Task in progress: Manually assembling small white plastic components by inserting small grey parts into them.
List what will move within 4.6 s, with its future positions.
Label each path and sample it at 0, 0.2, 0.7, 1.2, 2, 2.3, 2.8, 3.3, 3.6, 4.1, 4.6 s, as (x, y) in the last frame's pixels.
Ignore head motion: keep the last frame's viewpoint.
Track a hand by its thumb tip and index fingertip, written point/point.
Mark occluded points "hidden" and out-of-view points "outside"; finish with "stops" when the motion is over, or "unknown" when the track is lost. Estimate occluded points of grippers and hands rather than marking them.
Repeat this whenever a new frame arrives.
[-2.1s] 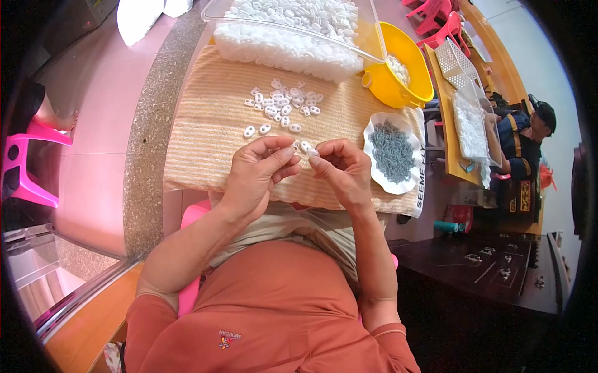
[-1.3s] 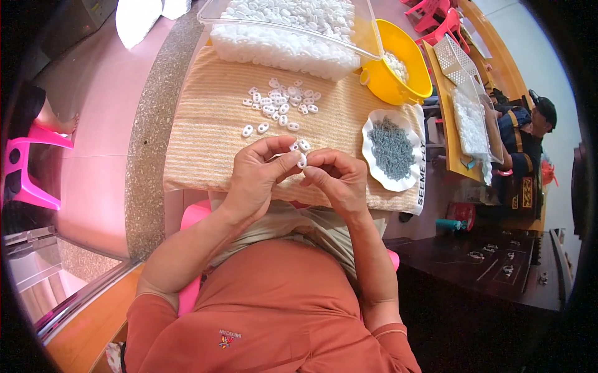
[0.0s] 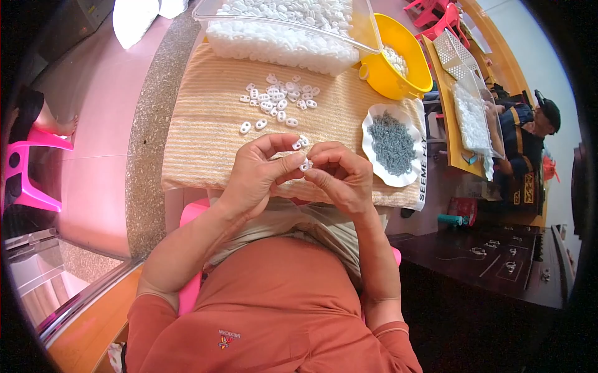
white oval two-hole plastic housing: (306, 165) (306, 165) (306, 168) (306, 168) (304, 164) (303, 162) (302, 159) (302, 155) (305, 155) (309, 156) (313, 156)
right hand: (310, 174)/(312, 164) (309, 174)/(313, 165) (310, 178)/(315, 172) (309, 177)/(315, 170) (305, 177)/(308, 158) (304, 174)/(306, 155) (302, 170)/(305, 152) (303, 168)/(306, 153) (306, 164)/(305, 157) (301, 166)/(303, 156) (317, 159)/(313, 151)

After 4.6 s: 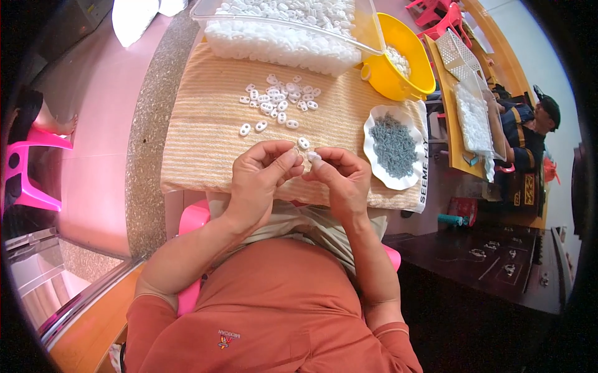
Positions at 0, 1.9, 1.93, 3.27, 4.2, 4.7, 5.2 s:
left hand: (290, 156)/(291, 145) (299, 168)/(302, 158) stops
right hand: (318, 162)/(314, 154) (312, 166)/(309, 166) (312, 166)/(309, 166) (317, 169)/(314, 153) stops

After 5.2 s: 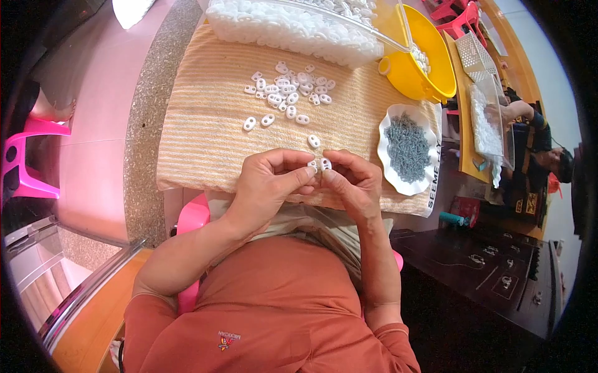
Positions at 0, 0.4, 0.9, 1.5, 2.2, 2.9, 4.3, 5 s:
white oval two-hole plastic housing: (326, 165) (323, 166) (323, 168) (323, 172) (328, 175) (330, 182) (329, 200) (331, 200)
small white plastic plunger insert: (313, 165) (315, 167) (315, 168) (316, 171) (321, 174) hidden hidden hidden
left hand: (309, 170)/(313, 160) (311, 171)/(314, 162) (311, 172)/(315, 163) (313, 175)/(316, 166) (315, 176)/(321, 167) (315, 182)/(322, 172) (322, 200)/(319, 196) (324, 201)/(319, 196)
right hand: (327, 173)/(324, 154) (324, 175)/(322, 156) (323, 177)/(322, 158) (323, 181)/(321, 163) (327, 184)/(326, 163) (327, 195)/(330, 171) (325, 213)/(329, 188) (326, 213)/(331, 189)

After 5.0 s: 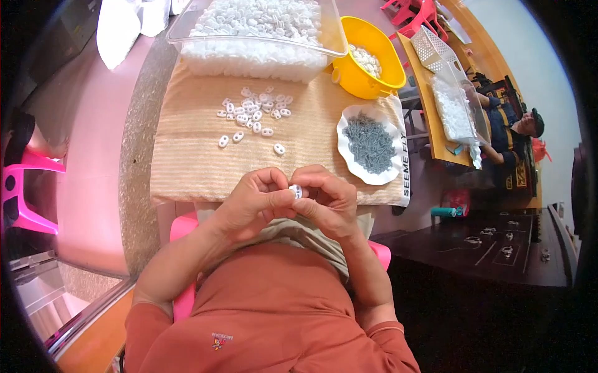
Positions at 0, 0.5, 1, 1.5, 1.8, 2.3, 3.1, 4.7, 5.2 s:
white oval two-hole plastic housing: (295, 192) (359, 146) (432, 78) hidden hidden hidden hidden hidden hidden
left hand: (289, 192)/(285, 190) (291, 186)/(294, 183) (294, 190)/(296, 187) (298, 193)/(298, 191) (299, 194)/(299, 192) (297, 193)/(298, 191) (286, 181)/(288, 174) (293, 190)/(295, 181) (294, 191)/(296, 182)
right hand: (294, 204)/(294, 183) (357, 150)/(362, 141) (428, 82)/(434, 73) (340, 111)/(340, 104) (295, 123)/(294, 115) (286, 117)/(287, 113) (299, 181)/(295, 177) (359, 150)/(360, 148) (358, 149)/(360, 149)

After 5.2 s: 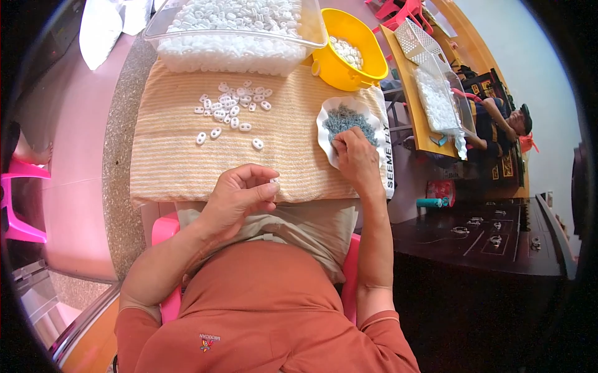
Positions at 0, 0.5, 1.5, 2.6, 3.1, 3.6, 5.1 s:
small grey spring: hidden hidden hidden (354, 143) (329, 152) (286, 185) hidden
left hand: (274, 186)/(275, 177) (273, 187)/(276, 177) (274, 187)/(276, 177) (273, 184)/(276, 177) (277, 185)/(283, 180) (282, 188)/(285, 185) (264, 170)/(269, 177)
right hand: (340, 141)/(341, 142) (346, 142)/(348, 137) (355, 147)/(355, 144) (357, 144)/(357, 143) (332, 157)/(331, 159) (289, 193)/(290, 193) (272, 180)/(273, 177)

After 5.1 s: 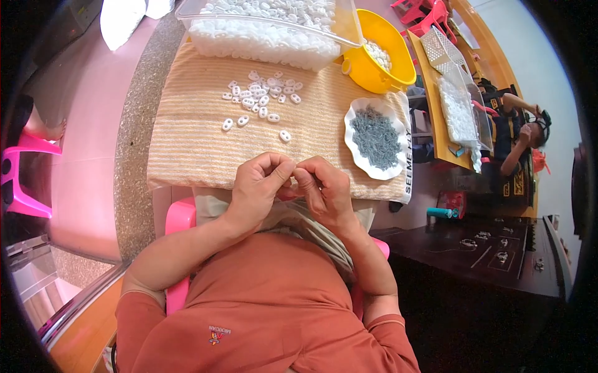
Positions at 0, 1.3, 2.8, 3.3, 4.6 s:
small white plastic plunger insert: hidden (292, 179) (299, 178) (302, 170) (297, 171)
right hand: (298, 173)/(299, 171) (318, 156)/(321, 152) (306, 172)/(306, 168) (312, 169)/(309, 170) (306, 174)/(304, 174)

